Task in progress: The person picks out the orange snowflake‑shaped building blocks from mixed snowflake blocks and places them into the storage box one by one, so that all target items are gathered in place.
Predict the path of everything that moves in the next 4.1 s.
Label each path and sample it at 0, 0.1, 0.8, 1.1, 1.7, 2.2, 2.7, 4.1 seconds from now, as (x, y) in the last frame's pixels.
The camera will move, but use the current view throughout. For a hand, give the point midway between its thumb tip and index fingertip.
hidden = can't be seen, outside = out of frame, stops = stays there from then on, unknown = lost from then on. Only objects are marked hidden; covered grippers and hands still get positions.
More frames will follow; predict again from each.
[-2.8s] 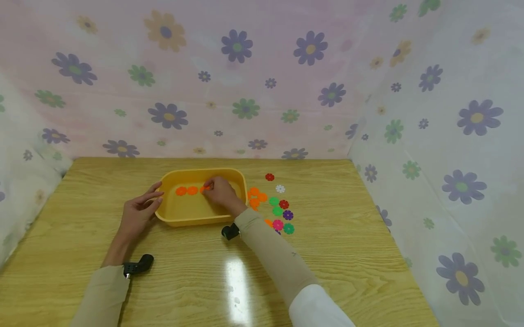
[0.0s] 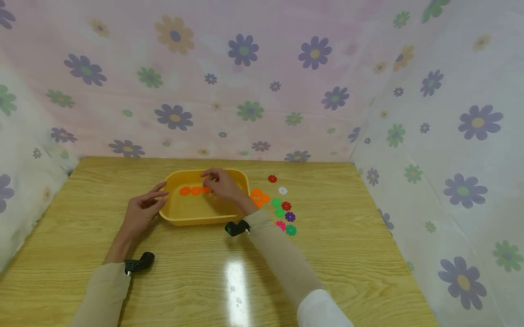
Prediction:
orange snowflake block: (265, 199) (265, 199) (265, 199) (265, 198) (267, 195) (269, 192) (268, 194) (255, 186)
right hand: (206, 178) (209, 173) (268, 189) (269, 196) (269, 196) (274, 190) (274, 193) (260, 185)

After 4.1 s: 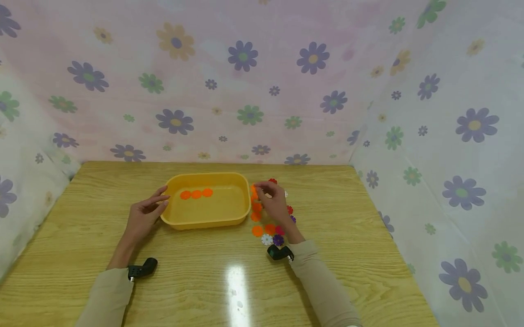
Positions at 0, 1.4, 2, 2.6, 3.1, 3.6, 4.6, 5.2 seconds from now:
orange snowflake block: (255, 189) (214, 183) (217, 196) (219, 196) (218, 194) stops
right hand: (260, 188) (220, 183) (222, 195) (222, 196) (223, 194) stops

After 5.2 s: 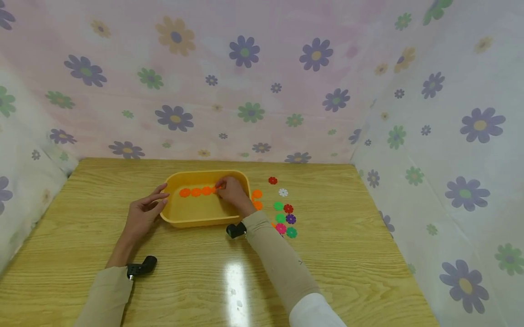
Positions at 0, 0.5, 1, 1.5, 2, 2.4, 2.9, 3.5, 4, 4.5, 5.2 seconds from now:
orange snowflake block: (273, 224) (273, 224) (273, 224) (273, 224) (273, 224) (273, 224) (273, 224) (273, 224) (269, 226) (270, 224) (231, 197)
right hand: (219, 191) (218, 191) (218, 191) (219, 192) (218, 179) (232, 165) (268, 194) (270, 224) (270, 228) (272, 229) (236, 199)

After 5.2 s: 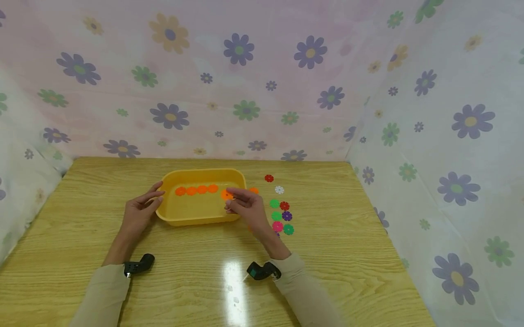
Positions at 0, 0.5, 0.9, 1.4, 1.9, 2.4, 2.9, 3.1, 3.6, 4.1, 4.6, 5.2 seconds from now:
orange snowflake block: (227, 194) (219, 175) (214, 181) (216, 185) (219, 186) (219, 186) (221, 184) (221, 184) (222, 183) (220, 184) (224, 188) (224, 188)
right hand: (232, 197) (222, 175) (216, 181) (220, 186) (224, 187) (225, 187) (227, 186) (227, 186) (227, 186) (225, 179) (227, 166) (260, 184)

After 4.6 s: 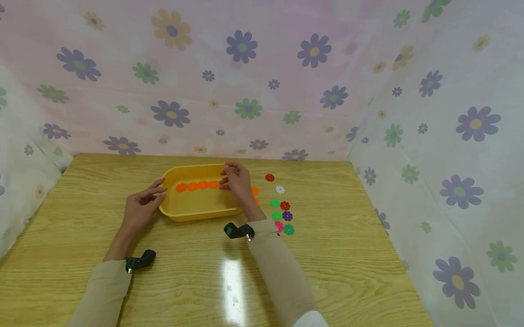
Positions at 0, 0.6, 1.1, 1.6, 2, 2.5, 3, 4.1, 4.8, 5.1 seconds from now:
orange snowflake block: hidden (254, 226) (254, 226) (254, 227) (257, 225) (259, 221) (261, 222) (230, 196) (202, 199) (193, 199)
right hand: (228, 165) (261, 183) (260, 216) (257, 225) (260, 224) (264, 223) (264, 222) (236, 197) (206, 199) (197, 200)

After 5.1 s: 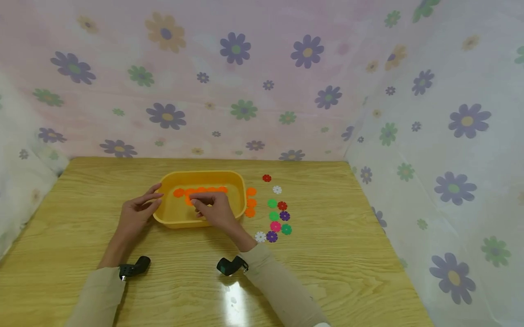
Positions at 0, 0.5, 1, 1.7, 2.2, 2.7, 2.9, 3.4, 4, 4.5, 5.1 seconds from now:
orange snowflake block: (190, 200) (188, 201) (181, 210) (177, 209) stops
right hand: (194, 201) (188, 201) (184, 206) (180, 210) (180, 208) (179, 208) (180, 208) (180, 207) (175, 189) (235, 164) (254, 200)

